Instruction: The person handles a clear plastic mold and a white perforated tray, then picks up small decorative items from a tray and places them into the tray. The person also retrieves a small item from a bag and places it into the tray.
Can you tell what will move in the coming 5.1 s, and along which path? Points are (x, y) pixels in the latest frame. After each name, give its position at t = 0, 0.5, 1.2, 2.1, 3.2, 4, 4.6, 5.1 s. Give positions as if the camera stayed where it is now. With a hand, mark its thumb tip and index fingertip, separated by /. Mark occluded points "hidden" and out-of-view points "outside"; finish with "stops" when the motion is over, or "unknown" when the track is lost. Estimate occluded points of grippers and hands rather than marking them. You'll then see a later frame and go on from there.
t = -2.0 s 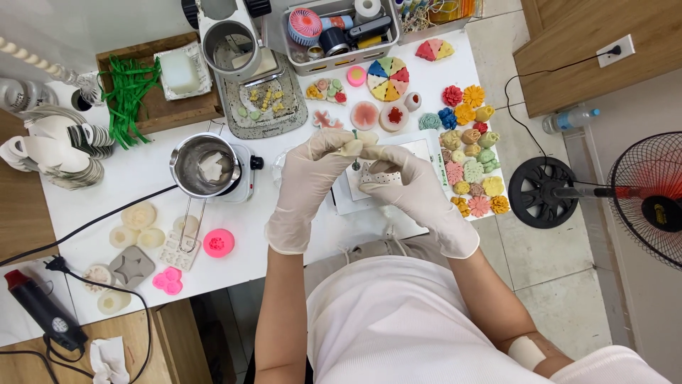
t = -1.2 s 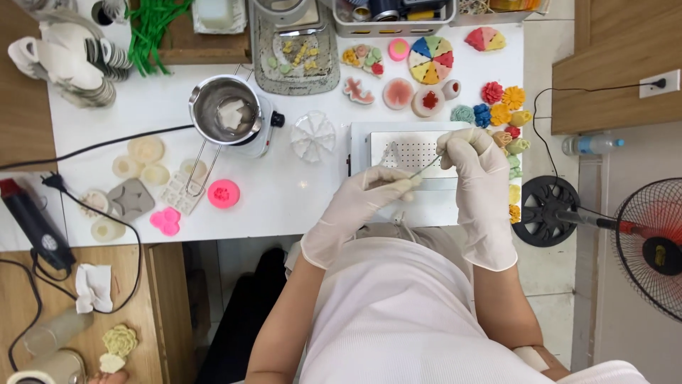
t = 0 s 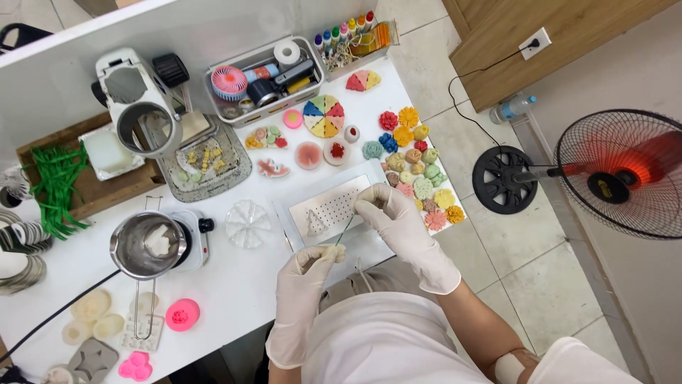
thin green wick stick: (345, 229) (391, 46) hidden hidden hidden hidden hidden hidden
left hand: (331, 254)/(335, 249) (314, 231)/(312, 220) (312, 239)/(310, 229) (457, 202)/(457, 191) outside outside outside unknown
right hand: (359, 206)/(358, 206) (399, 32)/(400, 41) (418, 61)/(422, 59) (670, 277)/(667, 280) outside outside outside outside

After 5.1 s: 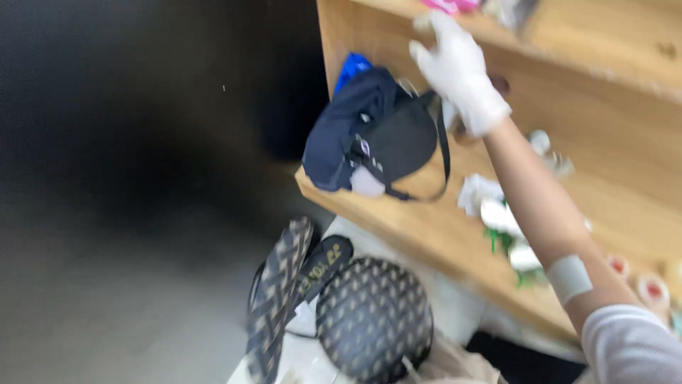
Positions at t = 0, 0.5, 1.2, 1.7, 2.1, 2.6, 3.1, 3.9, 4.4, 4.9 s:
clear plastic bag of metal wick tabs: hidden (335, 44) (376, 335) (376, 325) (377, 326) (372, 309) (356, 322) (365, 321) (362, 322) (360, 325)
right hand: (416, 45)/(424, 25) (363, 42)/(365, 33) (380, 320)/(377, 310) (407, 307)/(408, 302) (385, 330)/(385, 320) (398, 306)/(391, 281) (364, 328)/(364, 318) (365, 332)/(350, 323) (374, 334)/(363, 329) (361, 329)/(357, 316)

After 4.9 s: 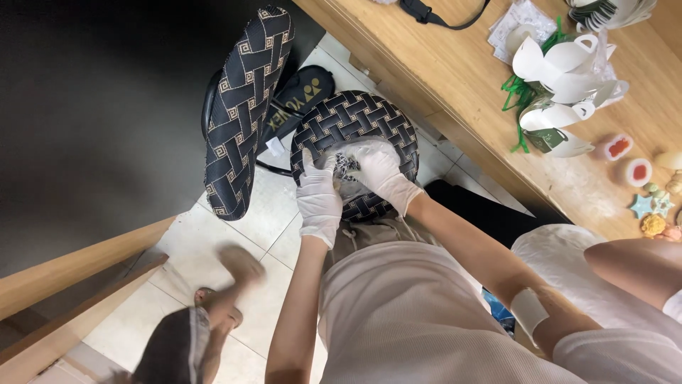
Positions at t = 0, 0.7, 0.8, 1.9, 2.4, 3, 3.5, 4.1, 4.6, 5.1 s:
clear plastic bag of metal wick tabs: (350, 167) (352, 169) (350, 170) (350, 168) (362, 175) (421, 194) (433, 202) (418, 170) (425, 181) (434, 193)
left hand: (332, 184)/(329, 154) (338, 180)/(330, 165) (328, 174)/(328, 159) (346, 188)/(335, 198) (328, 188)/(320, 192) (388, 161)/(403, 133) (417, 166)/(426, 158) (405, 129)/(400, 131) (416, 154)/(410, 138) (411, 178)/(398, 172)
right hand: (349, 172)/(347, 158) (363, 166)/(362, 161) (371, 168)/(367, 162) (376, 165)/(386, 138) (403, 167)/(403, 159) (468, 164)/(454, 156) (438, 178)/(424, 138) (440, 123)/(440, 119) (445, 181)/(452, 172) (422, 175)/(417, 126)

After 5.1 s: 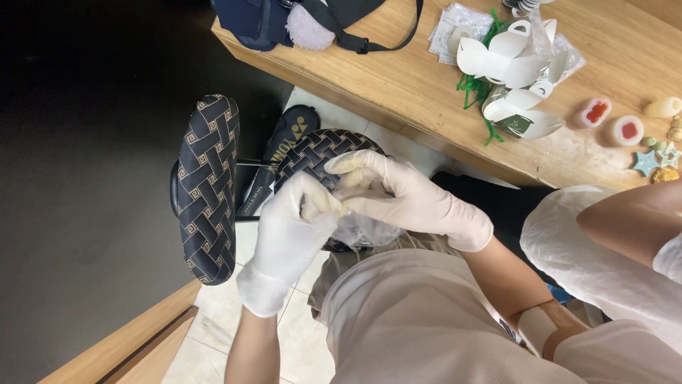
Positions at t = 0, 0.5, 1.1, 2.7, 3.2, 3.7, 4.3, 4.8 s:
clear plastic bag of metal wick tabs: (365, 224) (322, 195) (330, 186) hidden hidden hidden hidden hidden
left hand: (345, 214)/(327, 214) (326, 222)/(321, 224) (315, 228)/(307, 217) unknown
right hand: (351, 210)/(333, 170) (341, 225)/(343, 195) (343, 159)/(345, 156) unknown

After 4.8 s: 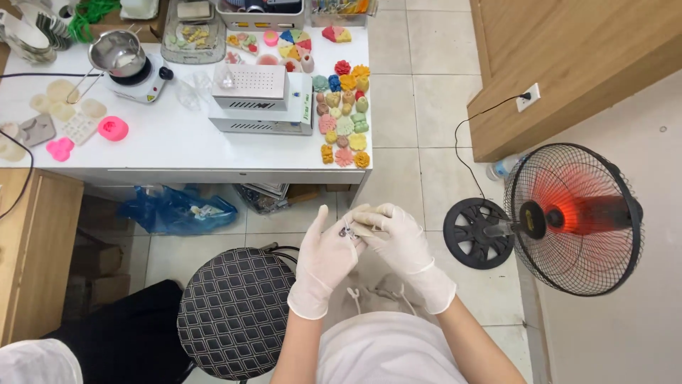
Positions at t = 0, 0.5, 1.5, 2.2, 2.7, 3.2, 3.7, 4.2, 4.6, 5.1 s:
small metal wick tab: (367, 236) (319, 146) hidden hidden (248, 33) (265, 63) stops
small metal wick tab: (344, 230) (291, 157) hidden hidden (168, 70) (176, 76) (179, 62) (187, 23) (203, 10) (224, 26)
small metal wick tab: (342, 234) (289, 159) hidden hidden (163, 69) (171, 74) (174, 61) (183, 23) hidden hidden
left hand: (322, 207)/(366, 206) (280, 135)/(308, 130) (297, 63)/(303, 67) (199, 47)/(215, 54) (165, 48)/(193, 57) (170, 55)/(196, 63) (168, 36)/(205, 50) outside/(215, 12) (182, 1)/(209, 13) (202, 15)/(213, 25)
right hand: (357, 230)/(358, 218) (321, 135)/(318, 135) (305, 40)/(306, 37) (202, 35)/(202, 29) (250, 37)/(253, 28) (265, 65)/(269, 60) (256, 51)/(263, 37) (184, 10)/outside (204, 3)/(205, 2) outside

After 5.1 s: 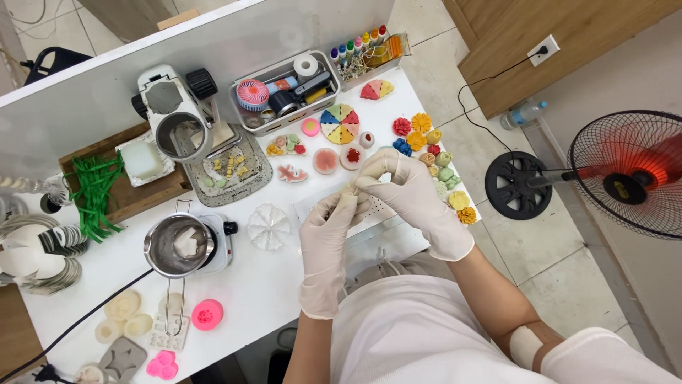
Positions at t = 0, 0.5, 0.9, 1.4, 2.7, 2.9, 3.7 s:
small metal wick tab: (375, 195) (386, 192) (394, 190) (385, 190) (384, 188) stops
left hand: (350, 198)/(353, 195) (342, 195)/(349, 186) (300, 214)/(316, 203) (296, 223)/(312, 213) (295, 221)/(313, 212) (297, 221)/(314, 212) (292, 210)/(343, 193)
right hand: (362, 186)/(361, 186) (366, 186)/(372, 179) (399, 192)/(401, 183) (388, 191)/(390, 183) (389, 191)/(391, 180) (386, 198)/(389, 182) (389, 190)/(389, 177)

